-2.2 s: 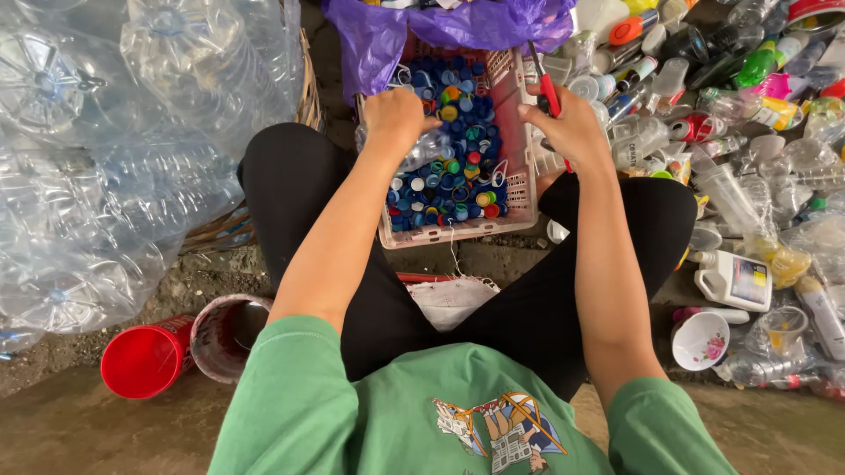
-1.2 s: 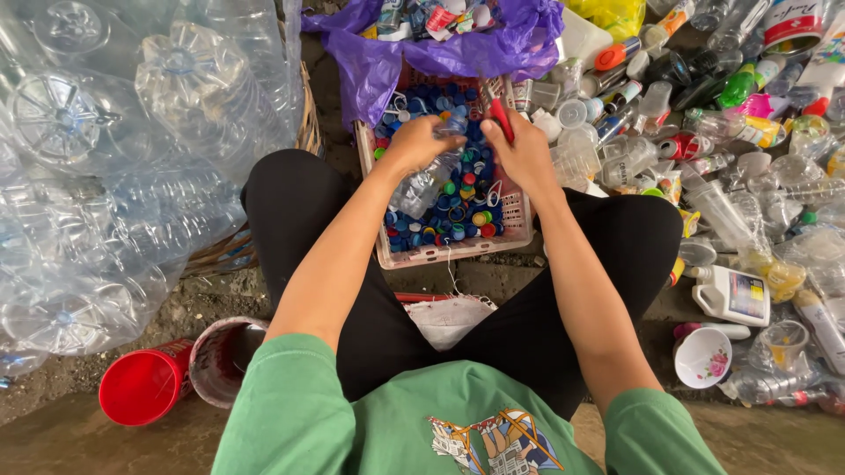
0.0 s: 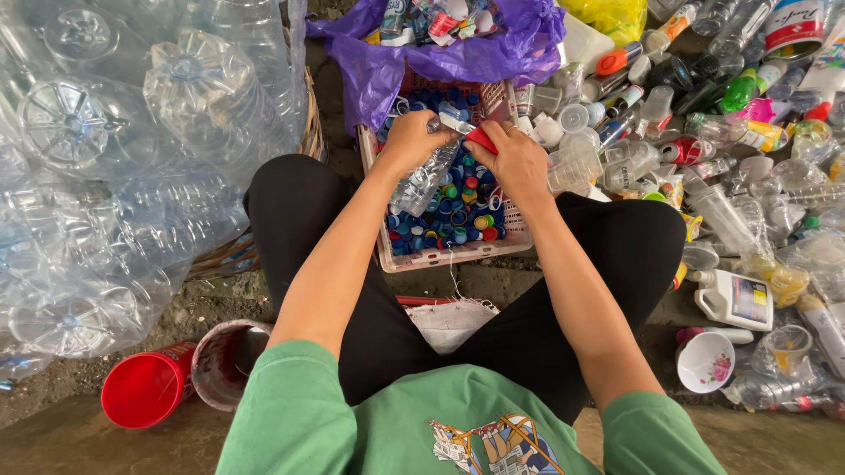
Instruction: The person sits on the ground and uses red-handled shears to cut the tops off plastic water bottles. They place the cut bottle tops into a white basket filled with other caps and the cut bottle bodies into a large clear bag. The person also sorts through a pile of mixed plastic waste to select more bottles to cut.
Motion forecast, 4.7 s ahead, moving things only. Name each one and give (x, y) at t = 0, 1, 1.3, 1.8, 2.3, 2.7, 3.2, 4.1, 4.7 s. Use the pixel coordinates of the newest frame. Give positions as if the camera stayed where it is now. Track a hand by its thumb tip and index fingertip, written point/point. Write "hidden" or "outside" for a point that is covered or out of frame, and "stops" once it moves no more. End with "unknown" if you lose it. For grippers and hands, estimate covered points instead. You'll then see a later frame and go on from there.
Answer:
red-handled shears: (479, 137) (479, 138) (481, 135) (490, 133) (483, 138) (481, 137) (484, 131) (509, 121) (509, 128)
left hand: (462, 138)/(443, 130) (458, 139)/(442, 130) (458, 136)/(442, 126) (453, 132)/(439, 122) (456, 135)/(444, 122) (456, 136)/(445, 122) (461, 137)/(450, 123) (460, 139)/(454, 121) (468, 155)/(461, 133)
right hand: (468, 145)/(485, 129) (469, 144)/(490, 139) (468, 138)/(492, 133) (476, 141)/(498, 132) (472, 145)/(492, 137) (469, 144)/(490, 140) (472, 137)/(492, 131) (491, 127)/(496, 124) (476, 139)/(481, 125)

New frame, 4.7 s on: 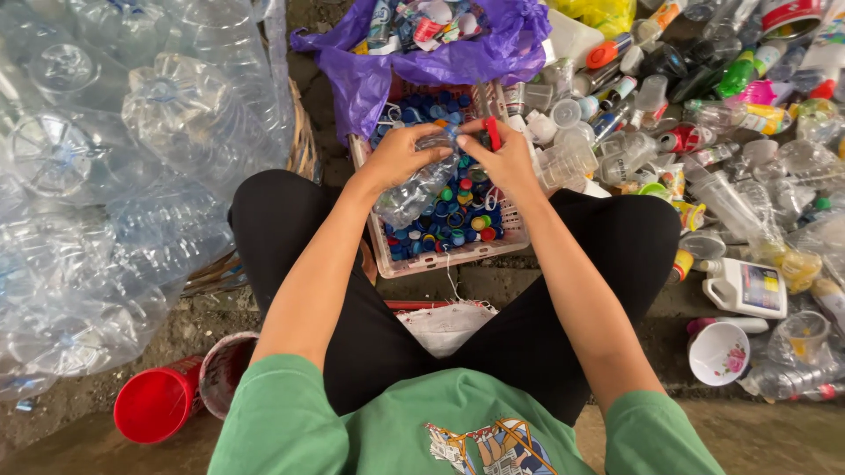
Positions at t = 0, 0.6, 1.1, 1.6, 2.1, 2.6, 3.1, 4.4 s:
small clear plastic water bottle: (420, 181) (421, 180) (420, 184) (413, 177) (413, 174) (411, 171) (411, 173) (406, 160)
red-handled shears: (491, 129) (497, 124) (489, 127) (458, 143) (457, 144) (457, 141) (461, 141) (493, 125)
left hand: (453, 159)/(447, 137) (454, 160)/(447, 141) (454, 159)/(445, 141) (438, 145)/(426, 130) (437, 147)/(429, 130) (438, 144)/(428, 126) (436, 144)/(426, 124) (429, 129)/(421, 107)
right hand: (460, 142)/(464, 128) (460, 144)/(466, 133) (451, 140)/(462, 118) (452, 146)/(448, 122) (460, 149)/(448, 126) (459, 146)/(446, 122) (455, 144)/(450, 122) (488, 125)/(486, 119)

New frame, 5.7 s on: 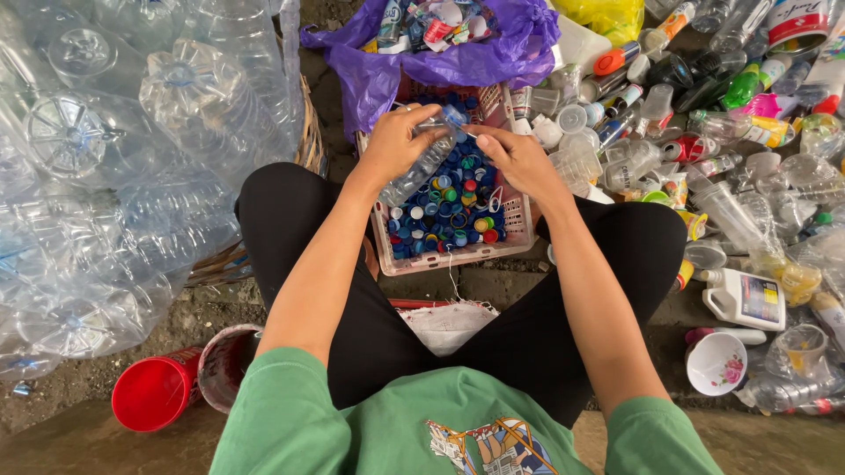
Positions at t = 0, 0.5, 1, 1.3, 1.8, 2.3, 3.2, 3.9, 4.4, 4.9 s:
right hand: (483, 138)/(469, 129) (471, 135)/(467, 116) (473, 138)/(467, 121) (473, 137)/(477, 115) (475, 137)/(472, 115) (475, 137)/(470, 116) (472, 128)/(491, 123) (474, 138)/(485, 133) (472, 137)/(486, 132) (469, 140)/(480, 136)

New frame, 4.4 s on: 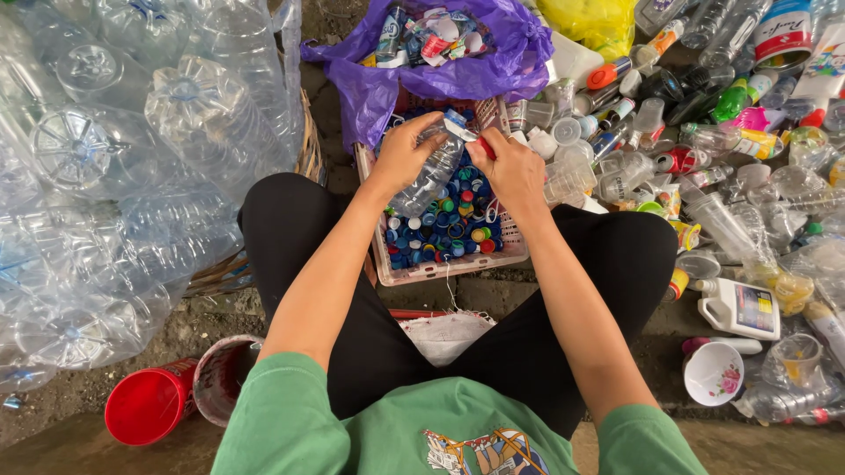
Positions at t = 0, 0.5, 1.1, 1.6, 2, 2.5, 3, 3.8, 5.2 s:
left hand: (448, 140)/(445, 117) (451, 142)/(448, 120) (444, 143)/(446, 120) (443, 142)/(443, 124) (437, 139)/(438, 122) (434, 134)/(438, 116) (437, 133)/(437, 114) (433, 130)/(433, 110) (441, 136)/(440, 115)
right hand: (469, 147)/(483, 142) (467, 150)/(477, 145) (471, 148)/(483, 146) (472, 150)/(490, 145) (475, 148)/(494, 144) (480, 142)/(499, 147) (487, 132)/(481, 113) (474, 146)/(464, 119) (469, 146)/(465, 111)

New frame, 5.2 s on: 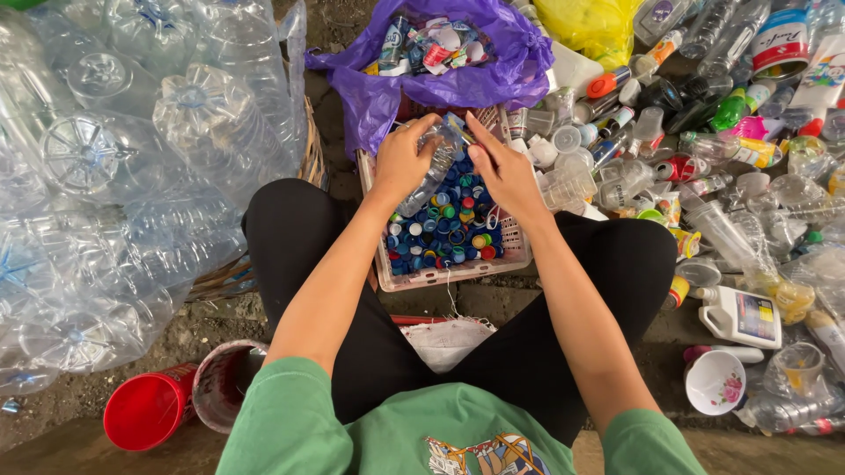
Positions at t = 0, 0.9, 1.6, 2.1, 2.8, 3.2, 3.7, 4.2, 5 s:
small clear plastic water bottle: (428, 168) (428, 187) (429, 168) (428, 170) (428, 175) (429, 183) (425, 184) (420, 171) (428, 174)
red-handled shears: (477, 145) (492, 136) (514, 138) (481, 143) (491, 156) (482, 156) (490, 156) (502, 148) (488, 155)
left hand: (444, 142)/(443, 121) (444, 164)/(449, 150) (445, 143)/(444, 119) (461, 140)/(449, 122) (460, 151)/(450, 129) (459, 158)/(449, 136) (453, 155)/(446, 138) (445, 140)/(438, 119) (455, 148)/(451, 127)
right hand: (472, 152)/(468, 117) (496, 129)/(492, 98) (487, 148)/(489, 143) (476, 143)/(474, 132) (479, 158)/(480, 153) (467, 159)/(487, 157) (475, 162)/(490, 152) (498, 146)/(488, 161) (478, 154)/(488, 163)

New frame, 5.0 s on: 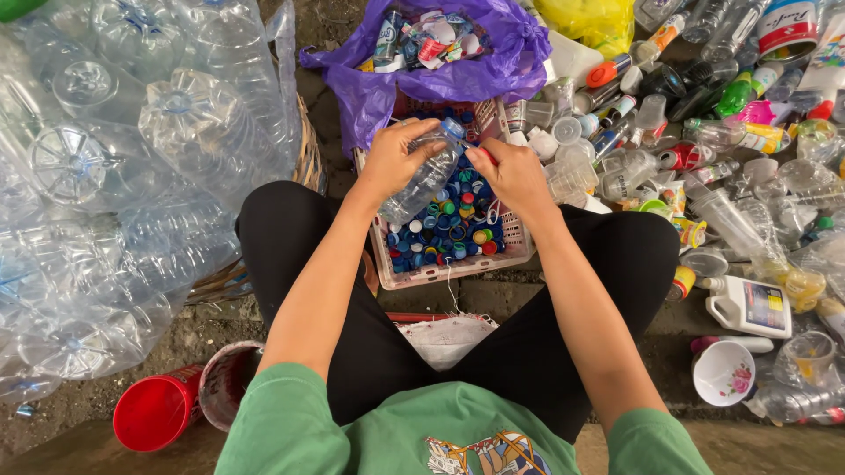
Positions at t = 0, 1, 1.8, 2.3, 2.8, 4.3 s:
small clear plastic water bottle: (421, 174) (424, 170) (424, 177) (427, 172) (446, 156) (428, 180)
red-handled shears: (482, 153) (479, 148) (477, 147) (503, 137) (485, 148) (481, 151)
left hand: (448, 148)/(443, 126) (445, 143)/(440, 124) (443, 152)/(445, 136) (446, 142)/(441, 121) (462, 137)/(440, 113) (449, 165)/(454, 144)
right hand: (471, 153)/(483, 161) (464, 148)/(482, 157) (460, 150)/(484, 149) (472, 144)/(480, 138) (457, 151)/(465, 141) (462, 155)/(482, 151)

